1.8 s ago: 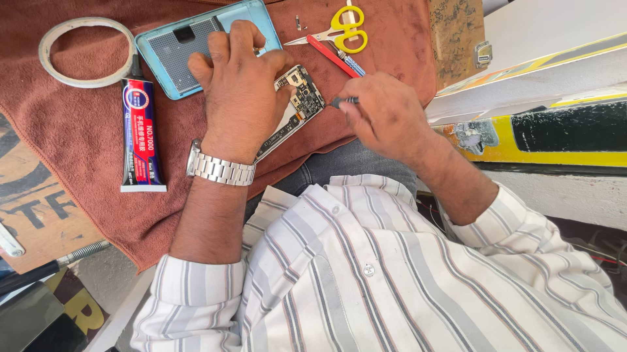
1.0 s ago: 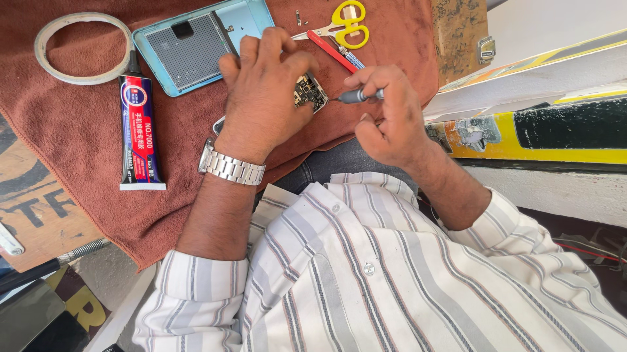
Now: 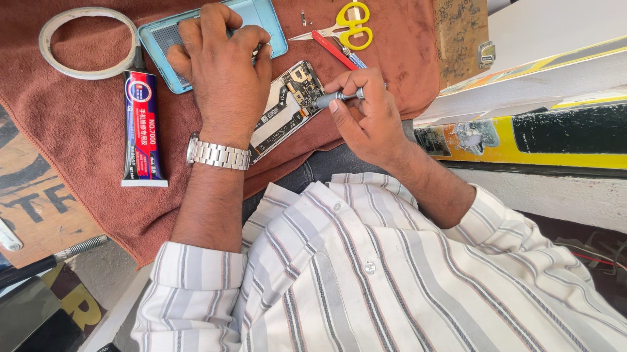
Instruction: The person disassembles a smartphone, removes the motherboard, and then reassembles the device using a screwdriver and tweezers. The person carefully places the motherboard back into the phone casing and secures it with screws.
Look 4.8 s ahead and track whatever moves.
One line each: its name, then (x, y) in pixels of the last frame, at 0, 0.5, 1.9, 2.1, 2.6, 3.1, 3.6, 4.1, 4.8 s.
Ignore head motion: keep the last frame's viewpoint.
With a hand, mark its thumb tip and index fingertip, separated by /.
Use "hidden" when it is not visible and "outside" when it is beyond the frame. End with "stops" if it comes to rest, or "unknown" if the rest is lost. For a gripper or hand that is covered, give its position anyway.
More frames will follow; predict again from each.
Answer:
grey precision screwdriver: (335, 98) (329, 104) (319, 106) (314, 108) (317, 103) (319, 98) (387, 54) (389, 25) (407, 31)
red tweezers: (336, 53) (336, 53) (336, 53) (336, 53) (336, 53) (336, 53) (336, 53) (336, 53) (357, 71)
white smartphone frame: (278, 111) (278, 111) (278, 113) (278, 112) (278, 113) (280, 114) (283, 115) (287, 106) (313, 74)
black phone motherboard: (305, 88) (305, 88) (302, 89) (302, 87) (300, 84) (304, 94) (309, 90) (314, 92) (327, 64)
left hand: (266, 56)/(265, 50) (287, 67)/(274, 45) (301, 106)/(296, 51) (300, 105)/(296, 51) (301, 101)/(296, 49) (295, 112)/(304, 86) (281, 74)/(276, 62) (308, 119)/(302, 60) (323, 103)/(312, 13)
right hand: (336, 103)/(349, 90) (330, 109)/(338, 100) (327, 112)/(329, 103) (327, 114)/(325, 109) (334, 123)/(317, 102) (344, 120)/(332, 103) (381, 59)/(400, 51) (379, 63)/(381, 54) (340, 78)/(344, 59)

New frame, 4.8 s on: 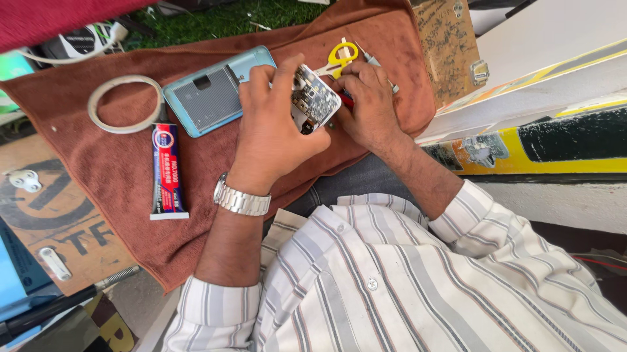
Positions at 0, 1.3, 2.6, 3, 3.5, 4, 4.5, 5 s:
red tweezers: (345, 98) (344, 23) (457, 51) (465, 76) (482, 57) (467, 62) (447, 62) (473, 74)
white smartphone frame: (304, 106) (264, 104) (333, 126) (323, 119) (331, 124) (337, 132) (330, 134) (331, 137)
black phone motherboard: (315, 96) (235, 56) (335, 92) (322, 82) (332, 87) (343, 89) (336, 94) (343, 96)
left hand: (316, 130)/(297, 56) (234, 63)/(249, 58) (359, 121)/(346, 91) (348, 107)/(331, 82) (356, 114)/(341, 90) (364, 120)/(347, 90) (350, 116)/(333, 82) (352, 120)/(342, 88)
right hand: (335, 104)/(337, 87) (333, 41)/(322, 55) (429, 68)/(431, 59) (419, 100)/(430, 86) (449, 70)/(453, 55) (428, 71)/(436, 64) (423, 65)/(423, 62) (469, 76)/(429, 93)

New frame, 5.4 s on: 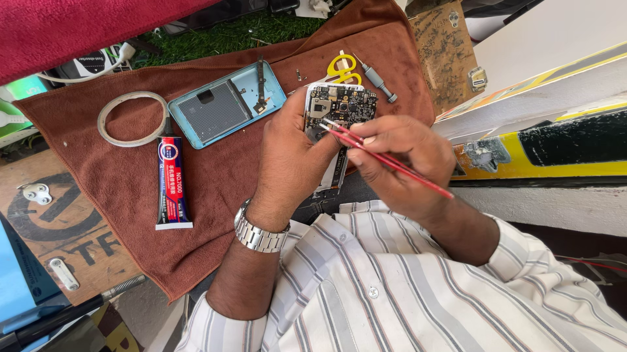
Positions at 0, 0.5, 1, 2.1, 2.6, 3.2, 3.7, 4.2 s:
red tweezers: (386, 158) (368, 168) (374, 164) (374, 161) (374, 171) (392, 135) (397, 132) (382, 137)
white smartphone frame: (329, 147) (330, 149) (331, 150) (329, 149) (331, 153) (325, 152) (309, 148) (297, 157)
black phone motherboard: (342, 108) (342, 109) (345, 112) (345, 112) (350, 115) (333, 115) (332, 116) (316, 99)
left hand: (349, 126)/(332, 98) (342, 127)/(331, 96) (344, 130)/(335, 98) (343, 132)/(338, 107) (346, 135)/(345, 78) (342, 131)/(325, 81) (332, 150)/(301, 87) (307, 100)/(304, 84)
right hand: (354, 156)/(372, 146) (338, 157)/(354, 150) (346, 158)/(356, 151) (346, 154)/(355, 146) (345, 161)/(353, 156) (365, 112)/(354, 117) (361, 119)/(361, 122) (353, 123)/(353, 115)

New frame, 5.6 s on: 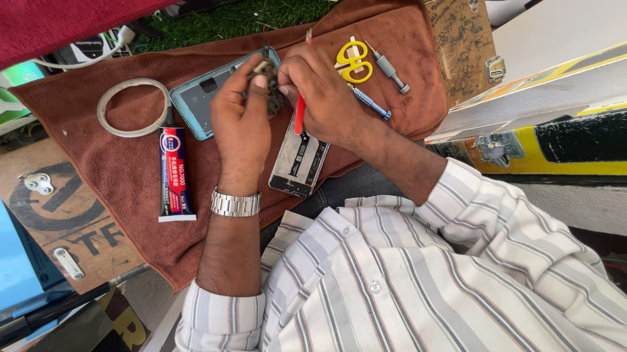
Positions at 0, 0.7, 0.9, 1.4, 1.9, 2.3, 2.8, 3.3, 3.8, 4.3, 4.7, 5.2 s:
red tweezers: (301, 103) (326, 105) (318, 134) (306, 143) (305, 140) (312, 103) (388, 80) (428, 90) (432, 111) (431, 124) (434, 132) (439, 116)
white smartphone frame: (302, 152) (302, 152) (302, 152) (302, 152) (302, 152) (302, 152) (302, 152) (326, 134) (355, 123) stops
black phone motherboard: (268, 86) (258, 103) (256, 119) (258, 128) (266, 124) (244, 101) stops
left hand: (263, 71)/(261, 48) (216, 72)/(248, 85) (192, 77)/(244, 100) (200, 88)/(256, 120) (229, 88)/(270, 117) (205, 83)/(229, 83) (258, 93)/(232, 56) (331, 151)/(315, 78) (364, 112)/(323, 56) (361, 108)/(340, 69) (362, 114)/(344, 77) (360, 121)/(345, 86)
right hand: (286, 91)/(287, 81) (297, 108)/(295, 97) (285, 138)/(288, 123) (272, 140)/(278, 128) (277, 136)/(277, 124) (289, 86)/(295, 83) (373, 61)/(362, 54) (430, 76)/(427, 71) (413, 105)/(415, 87) (399, 113)/(405, 103) (397, 119)/(402, 115) (397, 117)/(401, 111)

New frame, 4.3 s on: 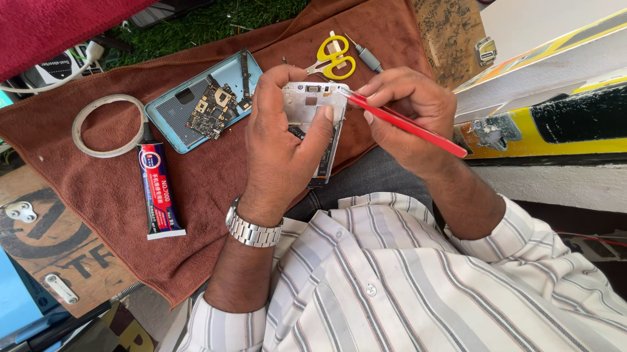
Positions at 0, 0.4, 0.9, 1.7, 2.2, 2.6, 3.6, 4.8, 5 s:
red tweezers: (402, 121) (405, 130) (408, 113) (396, 116) (394, 118) (393, 126) (387, 131) (385, 121) (386, 125)
white smartphone frame: (312, 133) (312, 130) (314, 132) (307, 135) (295, 138) (294, 136) (300, 138) (302, 144) (298, 143)
left hand: (327, 113)/(300, 75) (330, 118)/(304, 84) (329, 126)/(307, 93) (324, 123)/(302, 86) (326, 118)/(296, 83) (328, 112)/(296, 79) (327, 116)/(298, 82) (330, 113)/(297, 85) (327, 110)/(294, 80)
right hand: (369, 113)/(373, 103) (367, 119)/(369, 115) (366, 117)/(369, 111) (358, 123)/(359, 114) (355, 118)/(361, 110) (359, 118)/(362, 110) (352, 123)/(357, 115) (349, 120)/(355, 109) (350, 118)/(355, 108)

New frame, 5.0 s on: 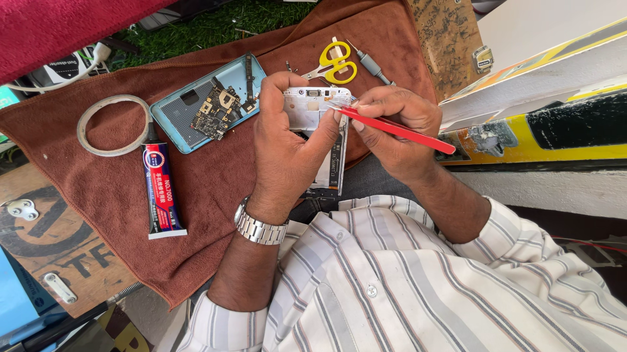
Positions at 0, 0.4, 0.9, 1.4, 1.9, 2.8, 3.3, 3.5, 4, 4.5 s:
red tweezers: (392, 128) (388, 125) (384, 123) (381, 123) (372, 117) (323, 99) (345, 94) (386, 95) (389, 140) (382, 144)
white smartphone frame: (317, 142) (315, 142) (312, 142) (312, 143) (307, 143) (201, 139) (257, 138) (289, 156) (300, 151) (297, 152)
left hand: (335, 112)/(304, 82) (334, 112)/(302, 86) (333, 110)/(299, 85) (330, 111)/(298, 87) (325, 106)/(291, 85) (191, 93)/(149, 80) (259, 101)/(223, 73) (307, 127)/(284, 87) (320, 128)/(298, 94) (316, 139)/(297, 101)
right hand: (357, 121)/(362, 111) (352, 122)/(357, 113) (350, 118)/(356, 110) (350, 121)/(355, 112) (342, 118)/(346, 105) (296, 97)/(299, 91) (319, 88)/(326, 77) (365, 92)/(366, 80) (346, 132)/(355, 118) (341, 141)/(348, 128)

